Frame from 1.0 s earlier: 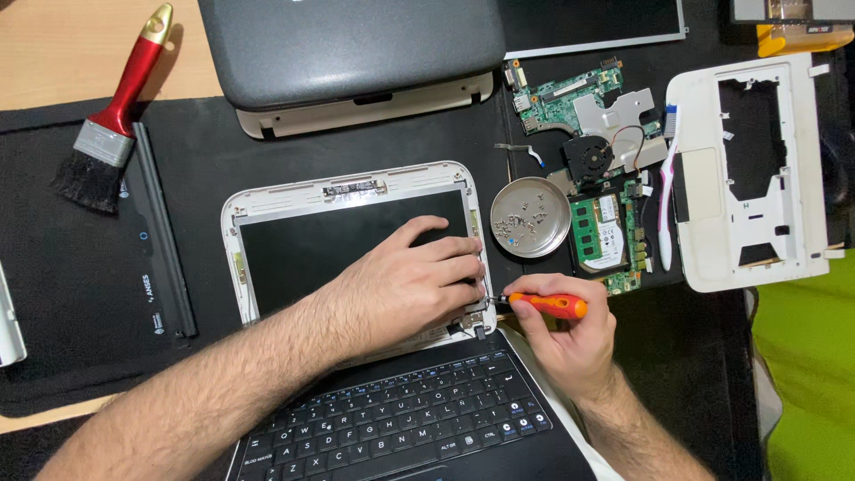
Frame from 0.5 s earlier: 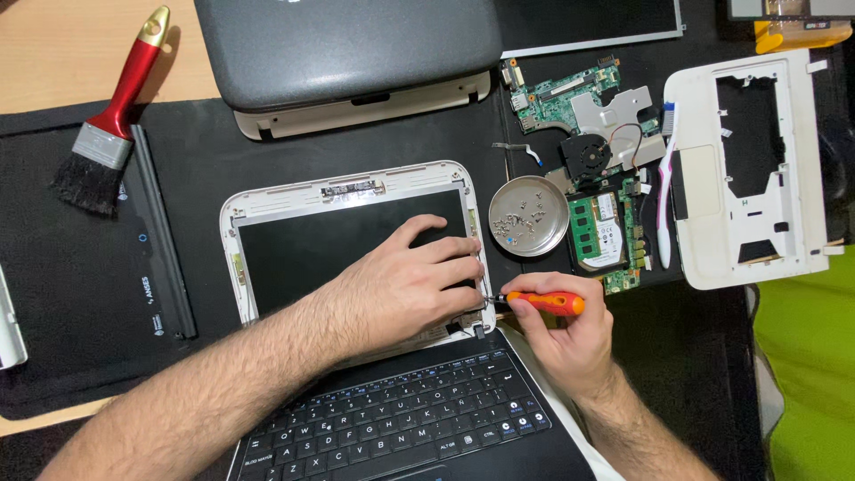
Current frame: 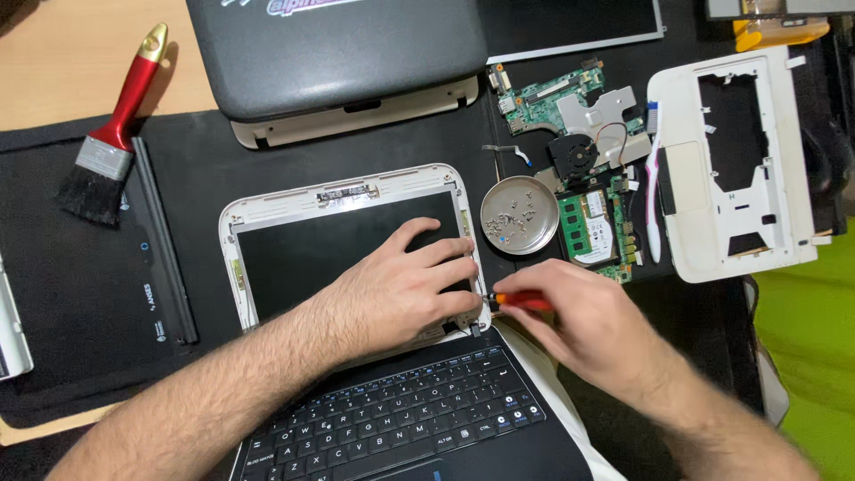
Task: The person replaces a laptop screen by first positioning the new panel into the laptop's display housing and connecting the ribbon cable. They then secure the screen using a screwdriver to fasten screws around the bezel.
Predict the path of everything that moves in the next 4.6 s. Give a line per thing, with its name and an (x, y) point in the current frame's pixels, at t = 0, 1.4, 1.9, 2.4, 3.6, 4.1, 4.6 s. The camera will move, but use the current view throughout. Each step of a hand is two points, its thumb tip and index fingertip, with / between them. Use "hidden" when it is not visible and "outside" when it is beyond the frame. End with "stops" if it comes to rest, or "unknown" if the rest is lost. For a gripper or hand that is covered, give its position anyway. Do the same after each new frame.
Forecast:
orange-handled screwdriver: (521, 301) (496, 304) (489, 302) hidden hidden hidden hidden
right hand: (502, 317)/(504, 288) (491, 318)/(537, 319) (490, 314)/(533, 312) (520, 310)/(516, 309) (525, 308)/(517, 309) (515, 312)/(515, 312) (525, 313)/(511, 311)

